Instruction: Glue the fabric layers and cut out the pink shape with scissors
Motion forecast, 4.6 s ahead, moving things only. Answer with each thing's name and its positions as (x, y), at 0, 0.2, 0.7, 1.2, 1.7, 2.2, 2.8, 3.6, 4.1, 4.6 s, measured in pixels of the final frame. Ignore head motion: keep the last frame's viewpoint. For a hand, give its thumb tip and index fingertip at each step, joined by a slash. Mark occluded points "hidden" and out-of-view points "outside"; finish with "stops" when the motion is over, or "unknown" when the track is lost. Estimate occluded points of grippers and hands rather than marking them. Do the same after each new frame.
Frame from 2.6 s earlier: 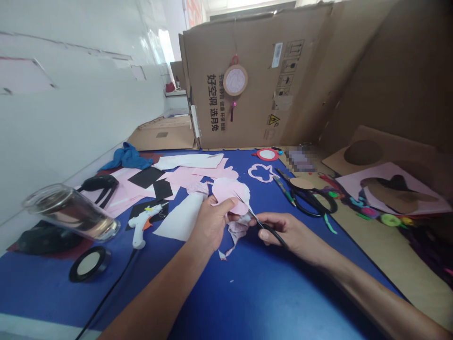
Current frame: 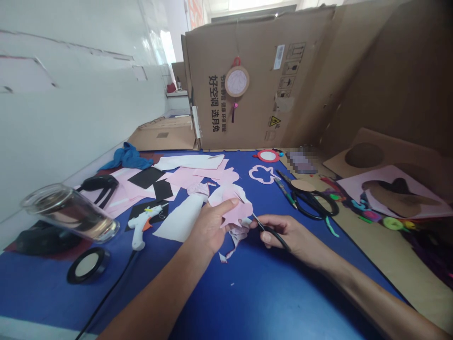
black-handled scissors: (263, 226) (261, 226) (258, 227) (257, 226) (256, 226) (256, 227) (254, 226) (250, 227) stops
left hand: (240, 200)/(236, 198) (240, 200)/(235, 198) (237, 201)/(235, 197) (236, 201)/(235, 199) (236, 201)/(234, 198) (239, 201)/(236, 199) (238, 201)/(234, 198) (233, 200)/(226, 195) (233, 201)/(227, 196) (235, 200)/(230, 200)
right hand: (257, 235)/(249, 233) (257, 235)/(249, 234) (254, 234)/(247, 234) (254, 232)/(246, 233) (252, 232)/(245, 234) (254, 232)/(245, 234) (254, 230)/(251, 239) (251, 232)/(244, 241) (251, 232)/(246, 243) (251, 230)/(251, 245)

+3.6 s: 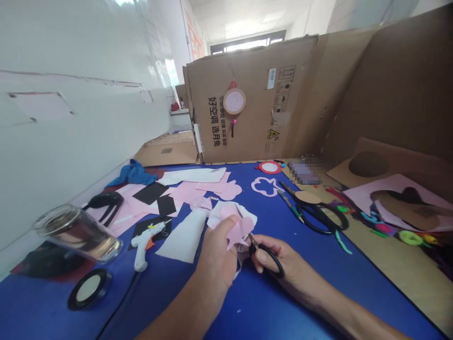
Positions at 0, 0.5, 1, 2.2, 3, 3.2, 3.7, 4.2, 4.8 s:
left hand: (236, 216)/(229, 210) (237, 217)/(230, 212) (238, 216)/(233, 216) (239, 218)/(237, 216) (237, 210)/(234, 211) (237, 211)/(227, 207) (240, 213)/(231, 212) stops

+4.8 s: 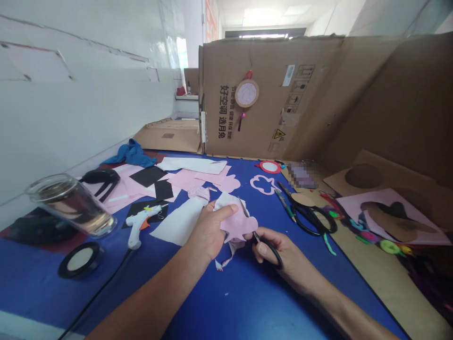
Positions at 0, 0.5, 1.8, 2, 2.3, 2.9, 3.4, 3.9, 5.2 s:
left hand: (240, 206)/(228, 202) (242, 207)/(227, 202) (246, 209)/(230, 204) (247, 210)/(231, 205) (248, 208)/(235, 203) (244, 205)/(237, 205) (245, 205)/(238, 203) (245, 206)/(237, 205) (247, 208)/(239, 207)
right hand: (255, 244)/(248, 249) (260, 244)/(255, 255) (260, 245)/(250, 249) (260, 245)/(250, 249) (260, 244)/(255, 250) (260, 246)/(254, 250) (259, 244)/(249, 246) (258, 243)/(258, 251) (258, 242)/(264, 253)

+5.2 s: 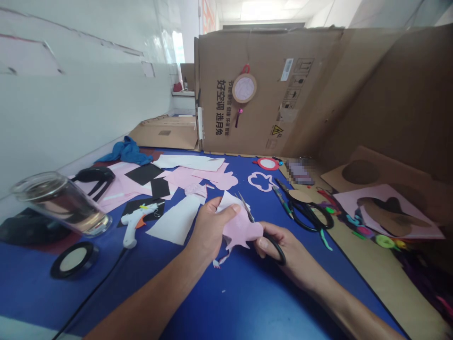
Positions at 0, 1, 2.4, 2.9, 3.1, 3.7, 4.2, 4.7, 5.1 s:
pink fabric shape with white backing: (237, 219) (236, 220) (234, 208) stops
left hand: (243, 205)/(236, 205) (245, 207)/(238, 206) (246, 207)/(236, 197) (246, 207)/(232, 192) (245, 207)/(231, 191) (245, 207)/(232, 192) (245, 207)/(233, 191) (247, 209)/(236, 195) (246, 209)/(235, 200)
right hand: (255, 239)/(260, 250) (255, 240)/(251, 245) (257, 237)/(251, 240) (256, 238)/(249, 239) (256, 238)/(250, 241) (257, 237)/(251, 243) (256, 235)/(250, 241) stops

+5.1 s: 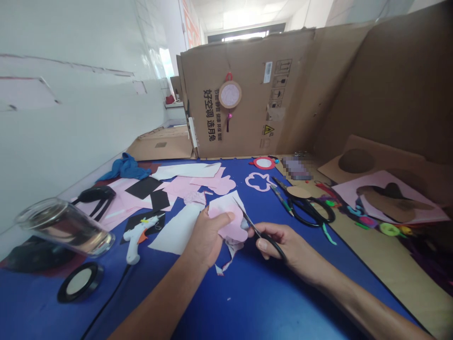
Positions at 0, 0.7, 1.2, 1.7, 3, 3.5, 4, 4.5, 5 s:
black-handled scissors: (256, 231) (256, 233) (257, 235) (257, 237) (256, 242) stops
pink fabric shape with white backing: (228, 215) (226, 216) (226, 218) (225, 219) (225, 222) (224, 224) stops
left hand: (241, 213)/(231, 205) (237, 215)/(231, 206) (238, 216)/(233, 209) (235, 219)/(232, 213) (232, 226)/(229, 215) (232, 227)/(229, 215) (234, 227)/(229, 215) (235, 220)/(230, 214) (235, 220)/(229, 216)
right hand: (253, 242)/(247, 243) (252, 244)/(247, 244) (252, 245)/(247, 246) (252, 247)/(247, 247) (252, 252)/(247, 252) stops

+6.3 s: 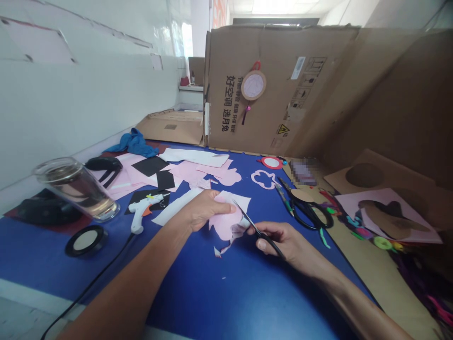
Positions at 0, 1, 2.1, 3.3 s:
black-handled scissors: (258, 232) (265, 215) (267, 188) (256, 157)
pink fabric shape with white backing: (229, 213) (240, 195) (250, 157) (235, 119)
left hand: (238, 210)/(233, 205) (235, 195)/(232, 199) (249, 155)/(245, 164) (251, 117)/(228, 126)
right hand: (253, 241)/(250, 240) (260, 222)/(254, 219) (255, 190)/(250, 189) (250, 161)/(238, 167)

